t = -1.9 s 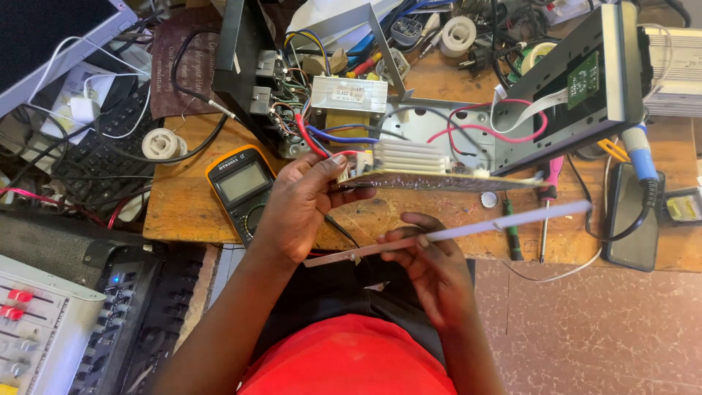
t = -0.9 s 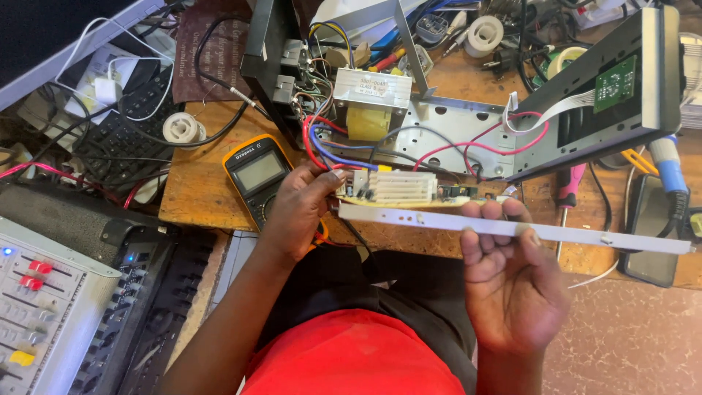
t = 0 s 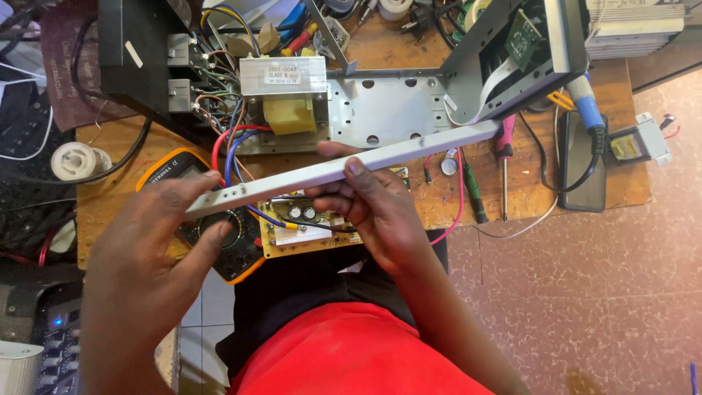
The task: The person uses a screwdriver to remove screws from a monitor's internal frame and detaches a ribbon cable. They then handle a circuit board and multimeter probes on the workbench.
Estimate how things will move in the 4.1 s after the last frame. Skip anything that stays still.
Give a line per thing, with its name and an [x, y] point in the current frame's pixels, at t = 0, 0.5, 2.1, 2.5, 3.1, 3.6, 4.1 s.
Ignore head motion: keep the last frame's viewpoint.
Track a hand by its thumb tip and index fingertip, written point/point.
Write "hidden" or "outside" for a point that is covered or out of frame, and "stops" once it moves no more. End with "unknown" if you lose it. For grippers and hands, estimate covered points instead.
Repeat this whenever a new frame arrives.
long gray metal bar: [342, 169] [301, 157] hidden hidden hidden hidden hidden
pink and gray screwdriver: [505, 149] [505, 149] [504, 142] [566, 157] [411, 72] [375, 103] [351, 146]
left hand: [222, 226]/[213, 175] [195, 203]/[184, 173] unknown
right hand: [351, 163]/[320, 148] [446, 183]/[425, 171] [493, 167]/[509, 137] [543, 184]/[573, 162] [604, 77]/[610, 57] [652, 170]/[673, 141] [561, 161]/[607, 145]

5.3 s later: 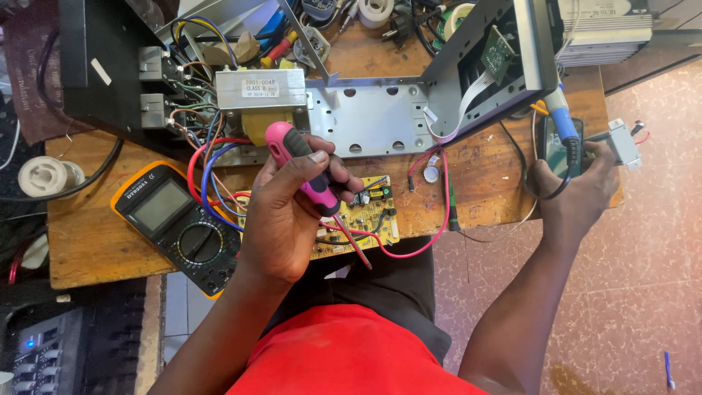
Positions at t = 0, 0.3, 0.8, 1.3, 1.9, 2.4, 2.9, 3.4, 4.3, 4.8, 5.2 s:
pink and gray screwdriver: [319, 192] [318, 184] [367, 78] [460, 21] [454, 14] [462, 37] [379, 16] [358, 31] [368, 29] [374, 37] [376, 49]
black casing panel with small green board: [494, 66] [494, 66] [492, 56] [501, 46] [502, 45] [502, 42] [494, 47] [493, 44] [493, 42] [496, 42] [500, 47]
left hand: [320, 157]/[325, 149] [316, 139]/[324, 134] [403, 25]/[399, 27] [499, 45]/[485, 29] [471, 39]/[477, 22] [483, 63]/[496, 25] outside [309, 13]/[314, 5] [315, 12]/[327, 5] [339, 48]/[320, 14] [322, 64]/[328, 36]
right hand: [542, 164]/[586, 146] [578, 165]/[626, 141] [501, 87]/[531, 20] [485, 79]/[517, 20] [491, 68]/[525, 12] [482, 58]/[525, 7] [490, 51]/[528, 6] [493, 60]/[533, 5] [495, 59]/[534, 5] [498, 61]/[536, 6] [500, 65]/[539, 11]

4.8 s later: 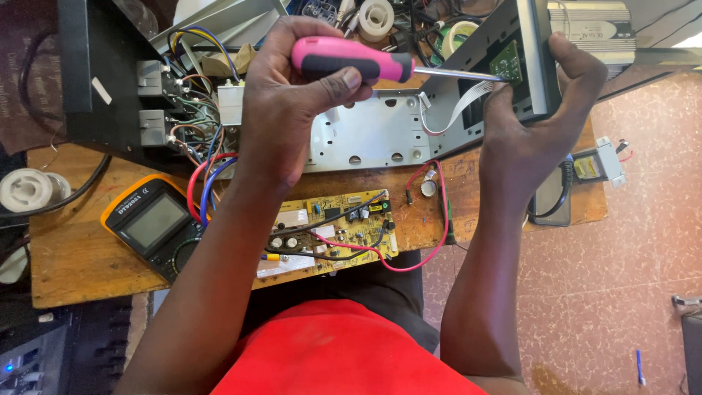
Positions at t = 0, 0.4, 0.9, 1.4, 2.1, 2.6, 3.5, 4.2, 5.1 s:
pink and gray screwdriver: [391, 67] [392, 77] [391, 75] [389, 91] [400, 81] [395, 85] [396, 84] [404, 90] [404, 77]
left hand: [356, 76]/[337, 41] [336, 89]/[345, 63] [327, 114]/[347, 89] [332, 107]/[359, 93] [338, 102]/[357, 81] [351, 119]/[364, 85] [357, 99]/[376, 83] [402, 84]/[380, 80] [385, 88]/[401, 67]

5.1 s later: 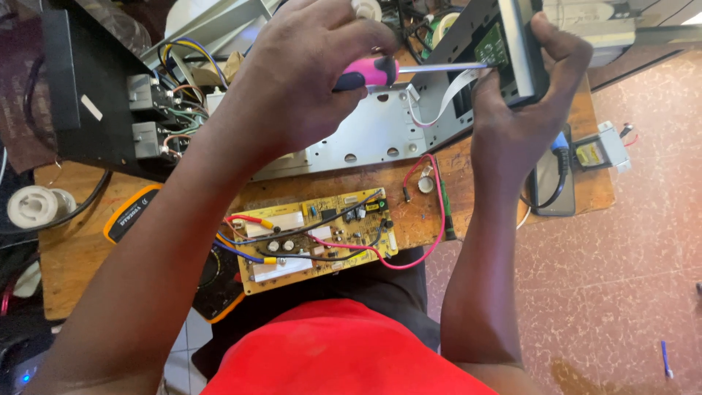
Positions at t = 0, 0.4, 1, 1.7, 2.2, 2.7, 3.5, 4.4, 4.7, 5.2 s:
pink and gray screwdriver: [378, 70] [379, 71] [381, 60] [377, 78] [385, 83] [383, 77] [345, 7] [395, 30] [393, 39] [388, 60]
black casing panel with small green board: [487, 58] [490, 60] [492, 59] [458, 56] [480, 51] [465, 71] [441, 104] stops
left hand: [362, 83]/[374, 61] [359, 83]/[376, 63] [353, 69]/[359, 42] [322, 97]/[343, 52] [327, 120]/[364, 115] [337, 113]/[333, 83] [301, 113]/[244, 11] [263, 126]/[205, 45] [321, 91]/[277, 10] [328, 54]/[324, 32]
right hand: [494, 78]/[536, 31] [495, 77]/[535, 31] [493, 75]/[536, 32] [479, 41]/[467, 22] [502, 75]/[496, 4] [488, 88]/[475, 27] [461, 69]/[454, 72] [447, 52]/[433, 38] [443, 54]/[435, 48] [465, 70]/[442, 37]

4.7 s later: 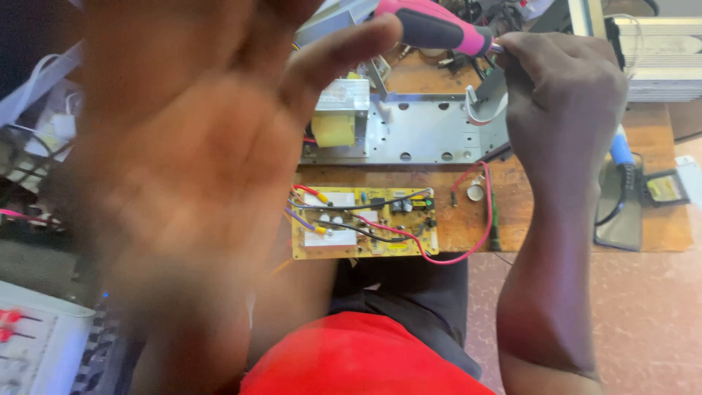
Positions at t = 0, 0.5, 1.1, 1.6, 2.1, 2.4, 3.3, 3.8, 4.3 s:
pink and gray screwdriver: [463, 37] [457, 49] [448, 53] [454, 53] [369, 94] [327, 152] [340, 189] [413, 170] [445, 166]
black casing panel with small green board: [499, 88] [499, 88] [545, 64] [550, 72] [549, 85] stops
left hand: [398, 59]/outside [406, 38]/[405, 22] [406, 69]/[406, 30] [419, 63]/[421, 36] [331, 102]/[318, 81] [279, 165]/[273, 131] [297, 211]/[290, 177] [435, 183]/[423, 164] [467, 141]/[451, 130]
right hand: [508, 53]/[501, 46] [527, 66]/[508, 32] [610, 39]/outside [610, 50]/outside [560, 182]/[550, 161] [495, 194]/[497, 184] [522, 150]/[527, 155] [482, 177]/[481, 174] [447, 189]/[472, 134]

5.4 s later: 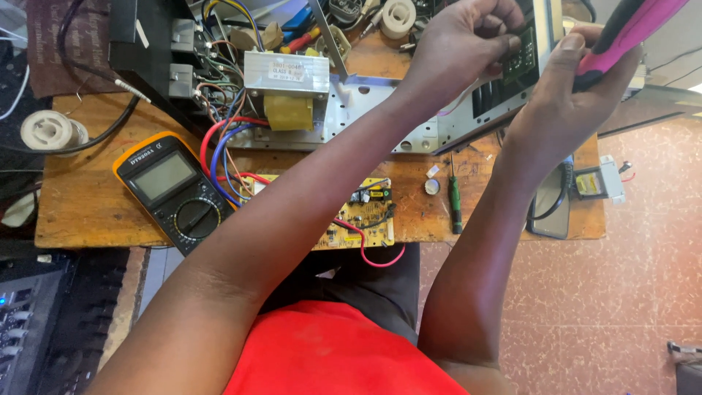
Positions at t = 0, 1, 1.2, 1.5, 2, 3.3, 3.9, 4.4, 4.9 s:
pink and gray screwdriver: [609, 53] [606, 60] [606, 62] [604, 64] [602, 66] [599, 69] stops
black casing panel with small green board: [516, 66] [516, 70] [517, 70] [517, 71] [517, 74] [516, 82] [518, 79] [515, 82] [516, 84]
left hand: [520, 42]/[520, 36] [514, 40]/[510, 47] [518, 30]/[515, 42] [518, 39]/[507, 47] [518, 41]/[516, 52] [522, 37]/[528, 29] [524, 27]/[527, 20] [521, 36]/[507, 47] [515, 36]/[502, 43]
right hand: [576, 45]/[581, 35] [578, 44]/[581, 38] [579, 43]/[583, 38] [580, 46]/[583, 37] [579, 47]/[581, 41] [585, 42]/[622, 16] stops

